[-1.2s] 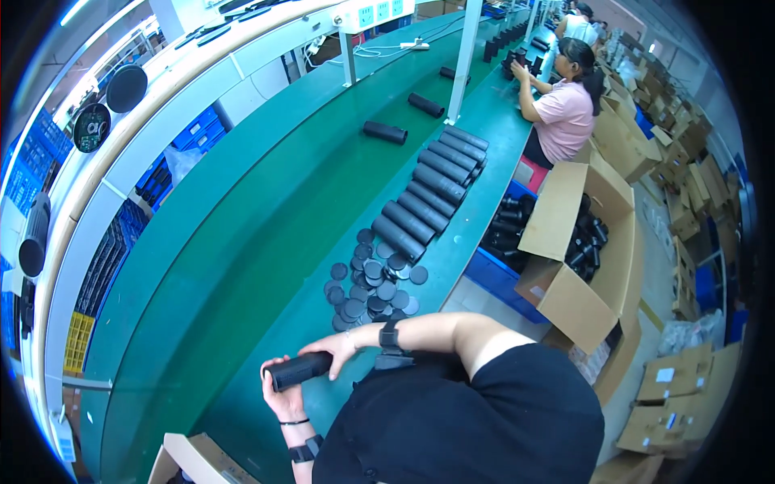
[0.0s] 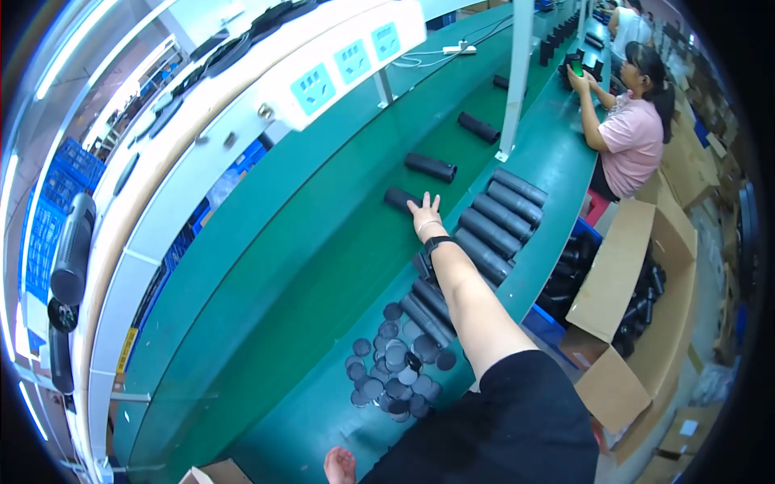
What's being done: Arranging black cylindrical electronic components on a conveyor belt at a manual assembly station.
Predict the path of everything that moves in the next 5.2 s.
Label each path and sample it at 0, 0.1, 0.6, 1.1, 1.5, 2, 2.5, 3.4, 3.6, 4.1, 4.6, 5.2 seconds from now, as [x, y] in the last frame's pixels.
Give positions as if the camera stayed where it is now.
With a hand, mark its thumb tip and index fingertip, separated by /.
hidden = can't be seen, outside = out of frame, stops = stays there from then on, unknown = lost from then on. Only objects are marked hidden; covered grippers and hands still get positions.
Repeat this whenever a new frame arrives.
black cylindrical tube: [404, 201] [406, 199] [410, 186] stops
black cylindrical component with ring base: hidden hidden hidden hidden hidden hidden hidden hidden hidden [659, 277] [618, 285] [446, 225]
left hand: [335, 449]/[337, 447] [336, 442]/[338, 440] [348, 406]/[351, 403] [419, 386]/[425, 385] [474, 360]/[478, 359] [569, 318]/[571, 320] [586, 318]/[586, 320] [583, 330]/[579, 330] [590, 316]/[585, 315] [664, 288]/[657, 262] [631, 283]/[616, 266] [460, 219]/[425, 210]
right hand: [424, 219]/[410, 200] [423, 216]/[411, 195] [547, 337]/[542, 328] [577, 401]/[578, 393] [622, 359]/[624, 350] [604, 386]/[603, 386] [676, 356]/[673, 354] [628, 244]/[627, 236] [632, 248]/[635, 236] [670, 272]/[669, 257] [626, 265]/[624, 260] [680, 287]/[684, 283]

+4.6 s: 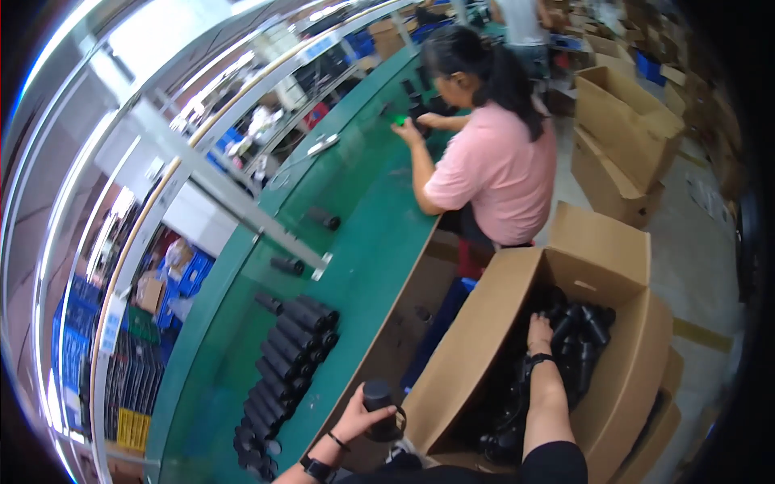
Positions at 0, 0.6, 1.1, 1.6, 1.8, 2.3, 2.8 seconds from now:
black cylindrical component with ring base: [381, 408] [228, 356] [251, 328] stops
black cylindrical component with ring base: hidden [593, 337] [418, 387] [324, 389] [277, 392] [224, 356] [233, 364]
left hand: [396, 409]/[385, 384] [234, 351]/[218, 346] [252, 321]/[241, 318] [263, 390]/[249, 354] [268, 406]/[259, 377] [227, 349]/[224, 351] [225, 363]/[215, 373]
right hand: [537, 323]/[535, 317] [608, 353]/[618, 343] [418, 395]/[420, 387] [320, 387]/[324, 380] [294, 388]/[297, 376] [332, 397]/[335, 390] [370, 398]/[375, 391]

